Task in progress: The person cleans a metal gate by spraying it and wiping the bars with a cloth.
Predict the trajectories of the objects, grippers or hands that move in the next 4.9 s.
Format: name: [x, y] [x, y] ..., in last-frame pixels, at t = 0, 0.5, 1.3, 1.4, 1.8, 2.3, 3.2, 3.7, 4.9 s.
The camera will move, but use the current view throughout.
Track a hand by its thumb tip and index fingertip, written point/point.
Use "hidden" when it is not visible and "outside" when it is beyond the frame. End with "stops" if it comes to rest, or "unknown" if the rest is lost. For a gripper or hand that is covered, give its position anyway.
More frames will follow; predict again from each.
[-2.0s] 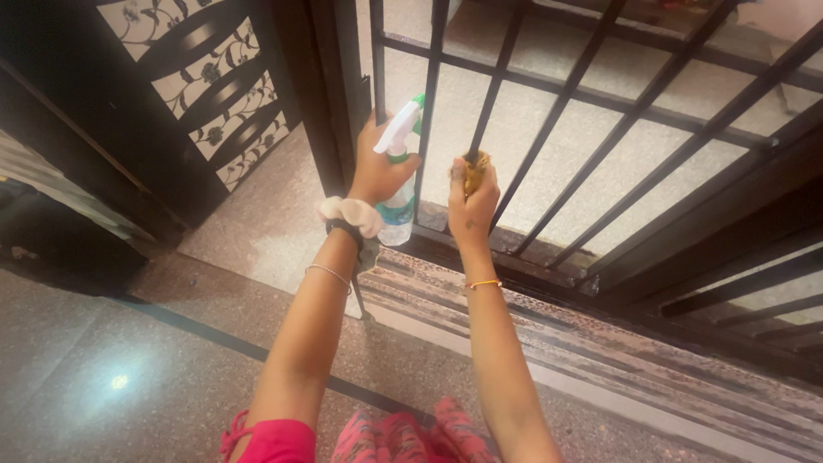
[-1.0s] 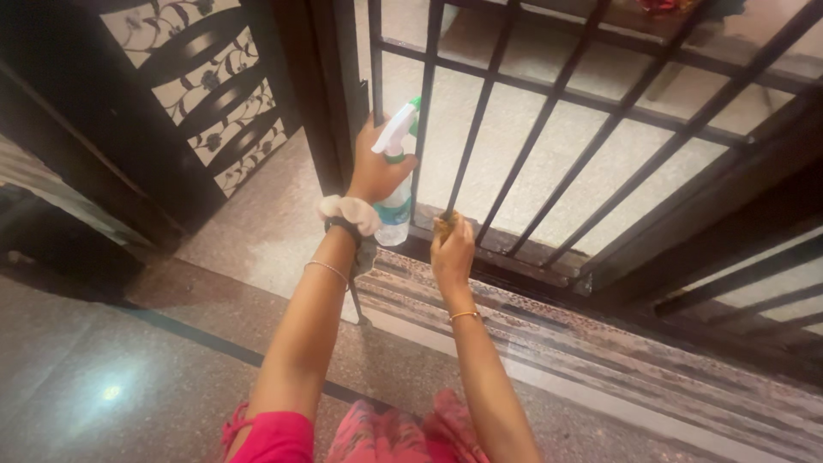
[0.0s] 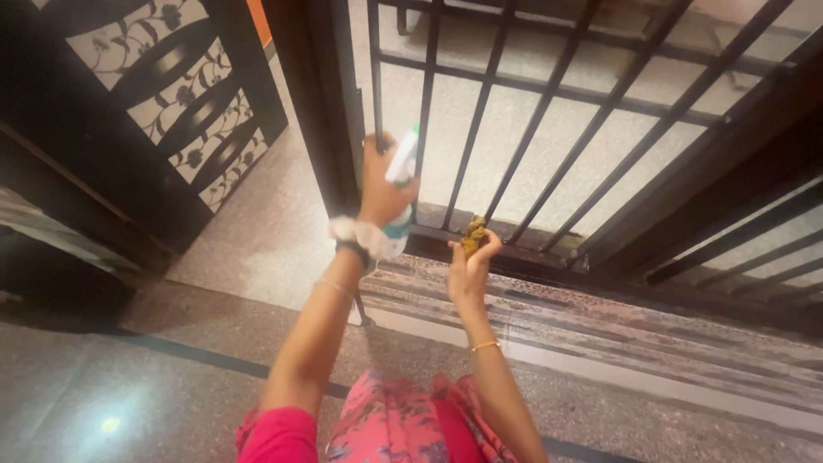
clear spray bottle with white and green trigger: [400, 195] [429, 294] [468, 289] [468, 290] [544, 272] [550, 226] [525, 211] [520, 209] [514, 210]
small yellow-brown cloth: [473, 237] [491, 255] [460, 234] [461, 232] [423, 209] [433, 94] [415, 78] [434, 103] [421, 128]
left hand: [414, 177]/[410, 142] [438, 297]/[458, 263] [491, 289]/[479, 244] [496, 291]/[483, 242] [424, 225]/[439, 220] [455, 115]/[442, 108] [414, 88]/[422, 86] [412, 95]/[432, 86] [419, 131]/[430, 120]
right hand: [459, 245]/[479, 233] [489, 260]/[504, 248] [444, 323]/[487, 260] [446, 318]/[487, 258] [540, 253]/[581, 213] [539, 214]/[581, 158] [513, 198]/[542, 147] [518, 196]/[537, 146] [517, 200]/[534, 155]

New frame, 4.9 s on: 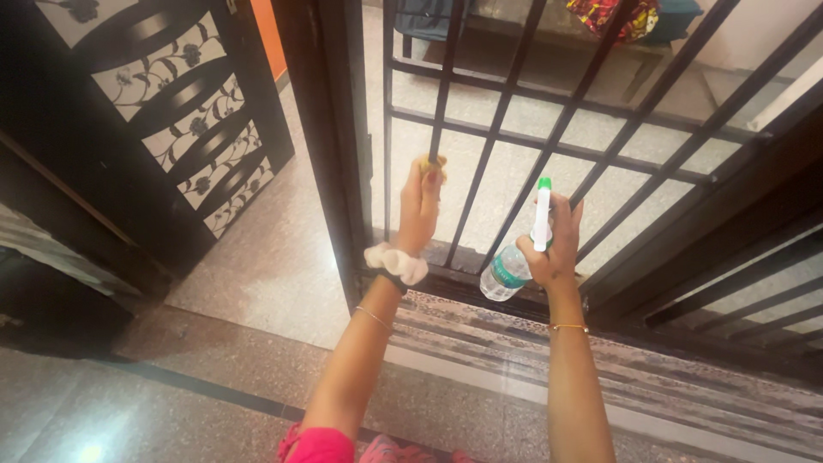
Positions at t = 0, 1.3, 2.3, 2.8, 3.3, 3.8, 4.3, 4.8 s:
clear spray bottle with white and green trigger: [522, 250] [523, 257] [538, 273] [531, 281] [529, 286] [545, 288] [588, 271] [542, 246]
small yellow-brown cloth: [433, 168] [418, 243] hidden hidden hidden hidden [419, 143] [431, 166]
left hand: [432, 172]/[442, 161] [417, 250]/[418, 237] [515, 314]/[513, 265] [508, 328]/[514, 280] [508, 329]/[508, 281] [526, 337]/[519, 282] [441, 139]/[415, 117] [441, 168]/[432, 156]
right hand: [525, 239]/[542, 197] [527, 242]/[544, 197] [552, 254]/[575, 221] [571, 268]/[555, 233] [560, 272]/[552, 246] [534, 288]/[571, 248] [580, 255]/[607, 223] [528, 232]/[551, 209]

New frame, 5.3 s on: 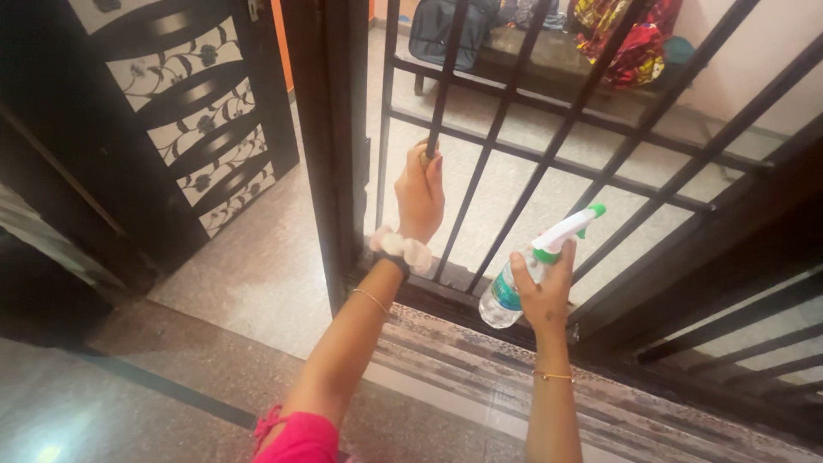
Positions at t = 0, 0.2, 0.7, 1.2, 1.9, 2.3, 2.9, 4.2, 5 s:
small yellow-brown cloth: [427, 154] [430, 153] [424, 191] [412, 191] [428, 178] [420, 215] [411, 256] [392, 252] [361, 256]
left hand: [435, 156]/[434, 144] [438, 157]/[435, 145] [430, 192]/[427, 178] [420, 199]/[409, 174] [438, 180]/[435, 172] [430, 217]/[423, 207] [417, 253]/[414, 245] [393, 274]/[399, 251] [358, 270]/[362, 256]

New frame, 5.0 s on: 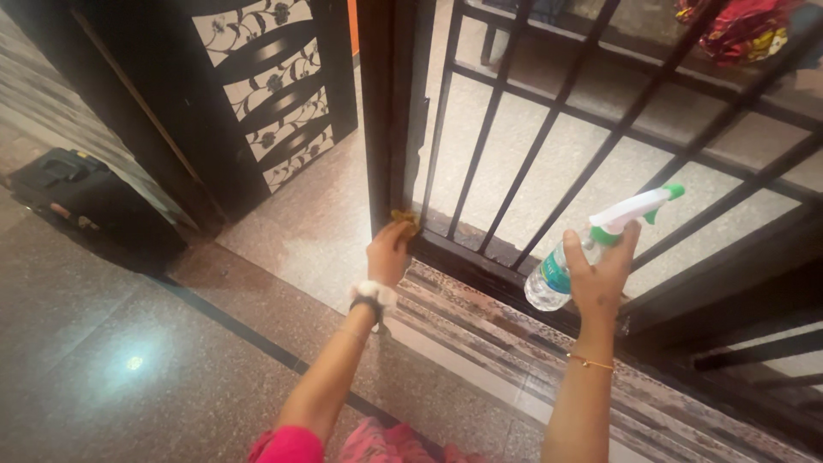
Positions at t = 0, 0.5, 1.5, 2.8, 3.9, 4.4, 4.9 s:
small yellow-brown cloth: [405, 223] [413, 220] [413, 218] [445, 88] [441, 139] [430, 194] [421, 224]
left hand: [401, 236]/[407, 223] [402, 234]/[419, 214] [406, 234]/[416, 213] [454, 98]/[440, 69] [451, 133]/[449, 140] [437, 192]/[433, 194] [428, 222]/[423, 220]

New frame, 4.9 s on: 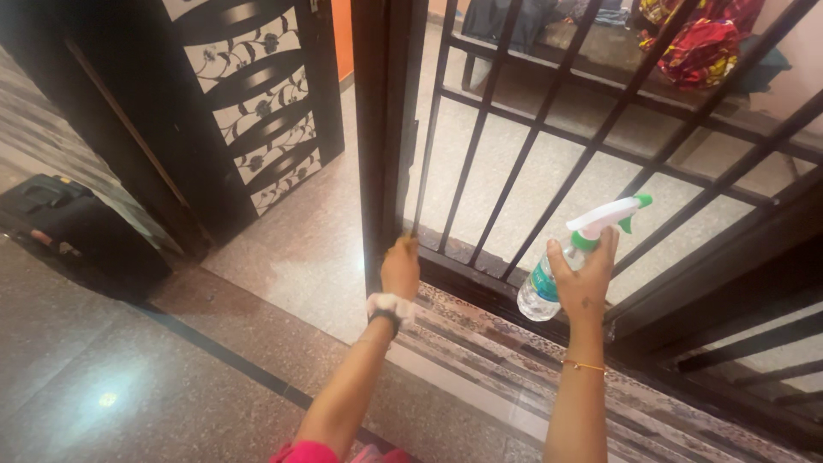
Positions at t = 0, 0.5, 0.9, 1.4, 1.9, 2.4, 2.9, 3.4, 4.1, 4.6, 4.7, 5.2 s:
small yellow-brown cloth: [409, 242] [416, 259] [476, 282] [434, 267] [419, 259] [465, 285] [476, 145] [487, 139] [472, 184] [487, 129] [477, 159] [487, 136]
left hand: [416, 240]/[411, 238] [423, 260]/[418, 252] [476, 299]/[486, 285] [447, 264]/[445, 272] [430, 266]/[431, 269] [462, 282]/[472, 274] [466, 151]/[470, 112] [476, 141]/[480, 130] [466, 182]/[470, 171] [489, 133]/[483, 121] [478, 161]/[478, 145] [495, 114]/[492, 125]

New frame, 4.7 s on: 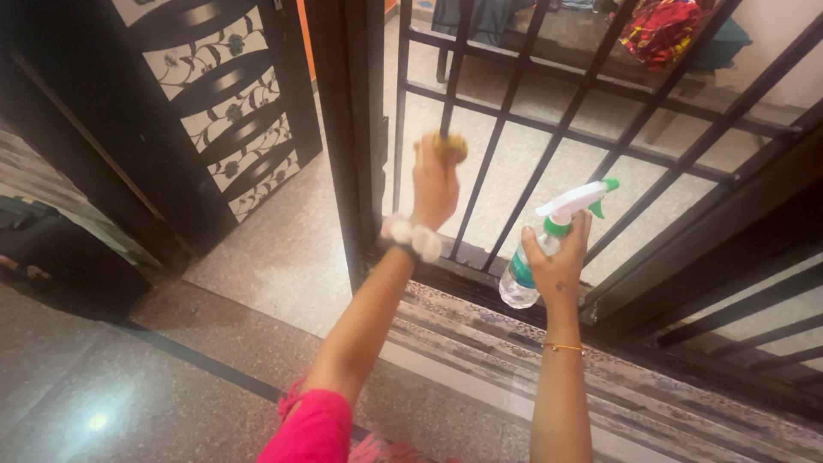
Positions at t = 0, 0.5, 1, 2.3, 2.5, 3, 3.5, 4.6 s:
small yellow-brown cloth: [449, 149] [456, 125] [406, 161] [451, 132] [440, 132] [428, 193] [414, 248] [416, 170]
left hand: [450, 151]/[448, 135] [462, 103]/[460, 114] [431, 165]/[447, 133] [469, 141]/[479, 103] [473, 140]/[486, 104] [449, 204]/[461, 181] [417, 262]/[445, 249] [442, 174]/[451, 148]

